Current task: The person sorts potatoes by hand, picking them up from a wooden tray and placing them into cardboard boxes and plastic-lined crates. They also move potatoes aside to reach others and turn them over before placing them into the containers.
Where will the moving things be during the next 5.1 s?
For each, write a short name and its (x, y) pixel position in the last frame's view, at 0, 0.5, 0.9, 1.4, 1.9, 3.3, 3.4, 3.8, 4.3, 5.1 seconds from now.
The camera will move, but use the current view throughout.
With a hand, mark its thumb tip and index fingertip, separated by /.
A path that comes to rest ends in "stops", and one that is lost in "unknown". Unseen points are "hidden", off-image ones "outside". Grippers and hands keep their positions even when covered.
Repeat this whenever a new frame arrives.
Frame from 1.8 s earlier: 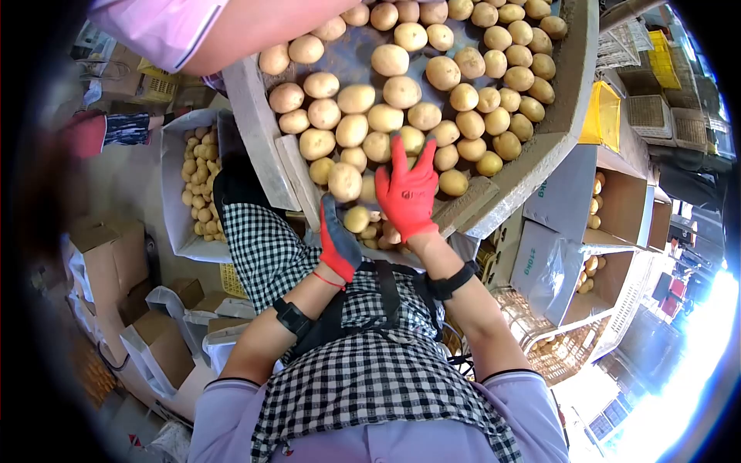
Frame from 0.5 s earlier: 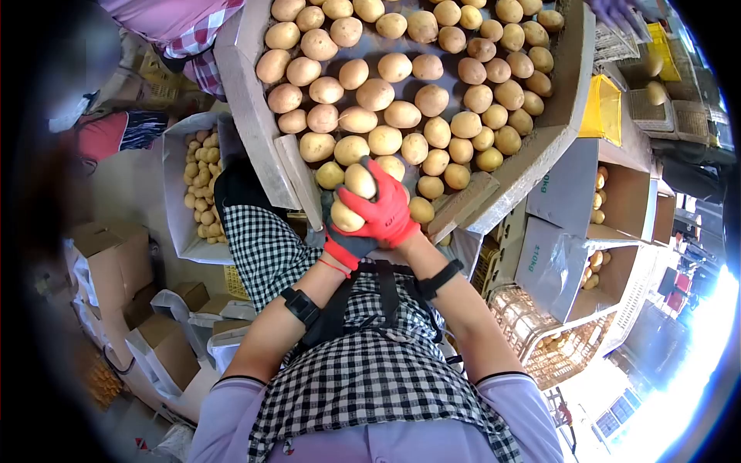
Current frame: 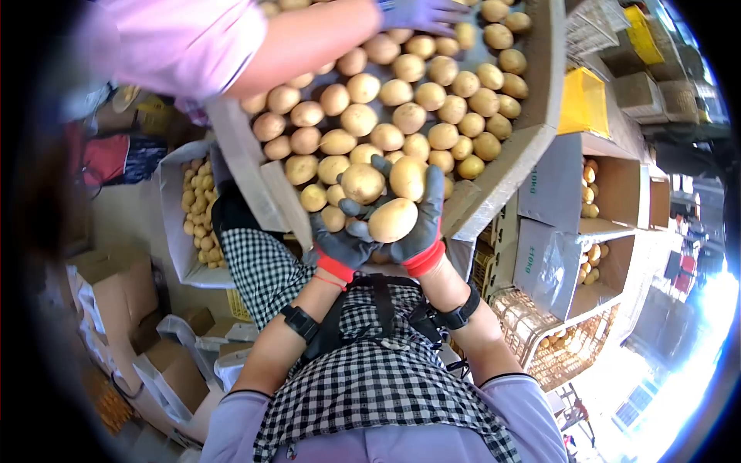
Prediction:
handful of large yellow potatoes: (388, 194) (469, 246) (558, 266) (635, 213) hidden hidden hidden hidden hidden hidden
yellow potato: hidden hidden hidden hidden hidden (627, 179) (658, 206) hidden hidden hidden
left hand: (316, 204)/(350, 189) (384, 228)/(375, 192) (397, 234)/(382, 196) (391, 225)/(387, 200) outside outside outside (339, 30)/(351, 6) (377, 225)/(362, 190) (322, 216)/(331, 206)
right hand: (434, 167)/(374, 159) (501, 230)/(462, 210) (578, 258)/(560, 238) (621, 203)/(639, 212) (553, 196)/(566, 195) (624, 187)/(633, 173) (654, 208)/(669, 197) (625, 198)/(639, 190) (361, 220)/(371, 180) (356, 155)/(383, 118)

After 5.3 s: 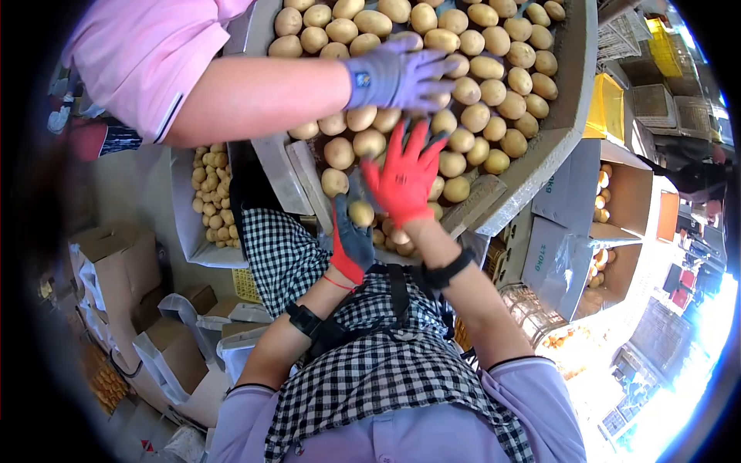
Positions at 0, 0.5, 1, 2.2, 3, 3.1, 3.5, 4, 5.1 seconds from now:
left hand: (336, 199)/(355, 188) (341, 194)/(369, 189) (356, 204)/(369, 186) (419, 200)/(383, 159) (382, 216)/(377, 191) (349, 196)/(365, 190) (340, 190)/(363, 185) (338, 195)/(352, 186) (350, 203)/(363, 192)
right hand: (368, 158)/(397, 122) (393, 160)/(426, 130) (400, 170)/(410, 144) (535, 245)/(526, 226) (421, 188)/(443, 157) (379, 193)/(402, 155) (379, 200)/(410, 160) (382, 201)/(424, 166) (393, 146)/(434, 121)

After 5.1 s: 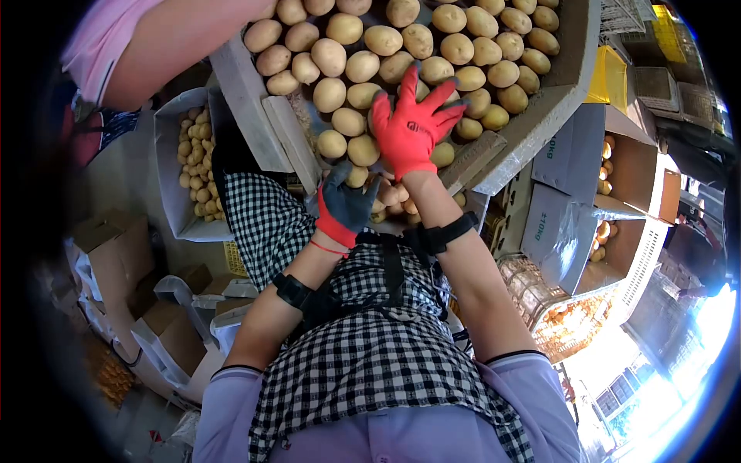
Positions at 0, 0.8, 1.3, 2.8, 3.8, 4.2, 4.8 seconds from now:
round tan potato: hidden hidden hidden hidden hidden (481, 170) (443, 127)
left hand: (336, 162)/(351, 150) (344, 165)/(359, 160) (337, 160)/(349, 173) (327, 152)/(346, 152) (358, 143)/(363, 134) (344, 174)/(344, 159) (349, 169)/(356, 155)
right hand: (380, 96)/(425, 70) (368, 113)/(395, 81) (373, 138)/(393, 105) (361, 122)/(385, 86) (369, 226)/(369, 211) (427, 180)/(433, 169) (395, 225)/(388, 216)

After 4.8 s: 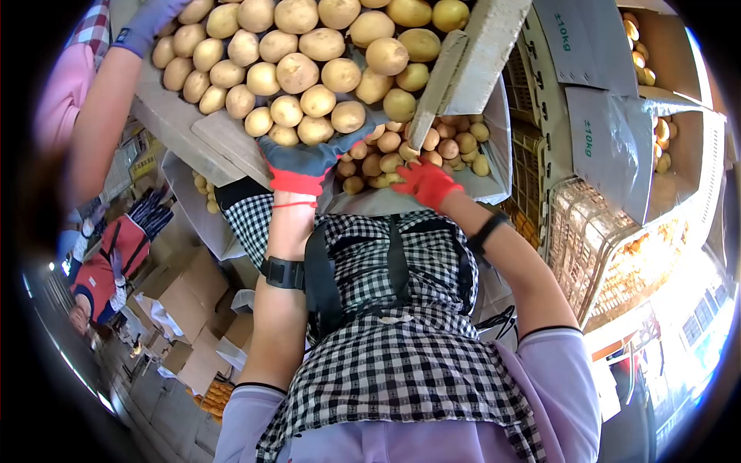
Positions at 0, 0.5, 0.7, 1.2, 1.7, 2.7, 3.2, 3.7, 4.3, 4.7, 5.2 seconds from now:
left hand: (307, 156)/(311, 136) (307, 131)/(307, 107) (308, 123)/(305, 99) (306, 123)/(304, 101) (304, 107)/(308, 91) (358, 136)/(303, 91) (371, 136)/(311, 76) (273, 150)/(322, 122) (271, 148)/(300, 128) (272, 145)/(305, 119) (260, 151)/(295, 126)
right hand: (413, 186)/(402, 178) (421, 189)/(410, 168) (424, 190)/(412, 165) (412, 191)/(400, 165) (380, 188)/(383, 172) (362, 202)/(367, 197) (707, 252)/(699, 215) (279, 126)/(274, 62) (286, 111)/(286, 50) (262, 81)/(255, 35) (300, 158)/(294, 101)

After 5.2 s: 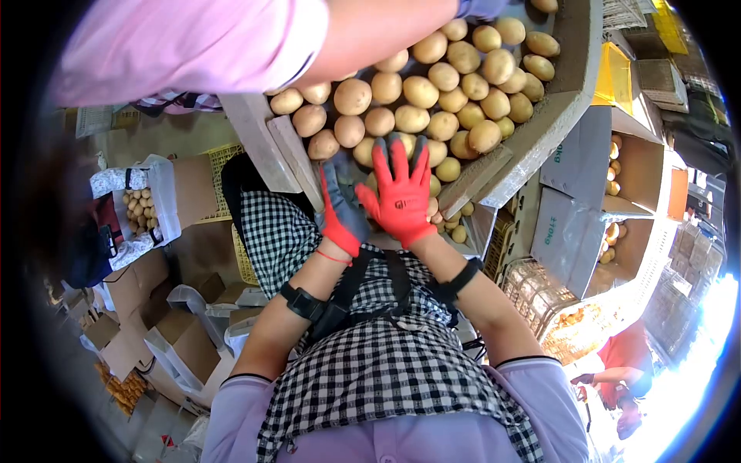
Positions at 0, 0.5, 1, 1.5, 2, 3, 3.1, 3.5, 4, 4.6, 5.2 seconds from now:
plastic-lined cardboard box: (243, 330) (243, 330) (243, 330) (243, 330) (243, 330) (251, 386) (254, 377) (246, 408) (258, 413) (294, 292) (360, 251)
plastic-lined box full of potatoes: (428, 223) (428, 223) (428, 223) (383, 205) (215, 196) stops
left hand: (322, 165)/(349, 156) (335, 176)/(350, 170) (387, 229)/(389, 228) (358, 203)/(354, 193) (324, 295)/(312, 283) (262, 319)/(264, 327) (266, 315)/(269, 319) (266, 374)/(269, 372) (280, 368)/(278, 364) (391, 271)/(381, 261) (323, 272)/(301, 259)
right hand: (357, 185)/(375, 141) (357, 169)/(368, 124) (357, 167)/(343, 132) unknown

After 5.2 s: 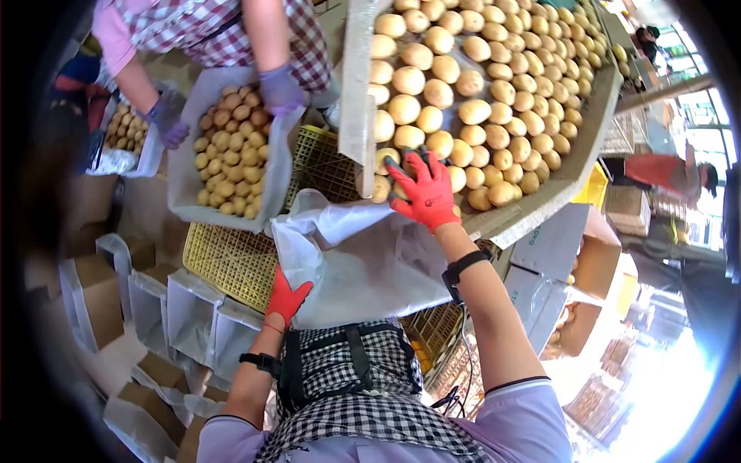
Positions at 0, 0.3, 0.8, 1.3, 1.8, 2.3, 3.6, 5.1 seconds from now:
plastic-lined cardboard box: (361, 260) (376, 245) (391, 251) (407, 244) stops
left hand: (301, 275)/(281, 253) (320, 235)/(313, 202) (332, 218)/(326, 191) (376, 229)/(366, 195) (380, 173)/(396, 177) (379, 173)/(390, 165) (372, 186)/(382, 181) (377, 182)/(401, 179)
right hand: (392, 199)/(387, 162) (394, 199)/(389, 161) (397, 198)/(393, 161) (420, 168)/(443, 140) (421, 168)/(449, 139) (457, 121)/(478, 111) (465, 120)/(500, 113) (413, 211)/(413, 187)

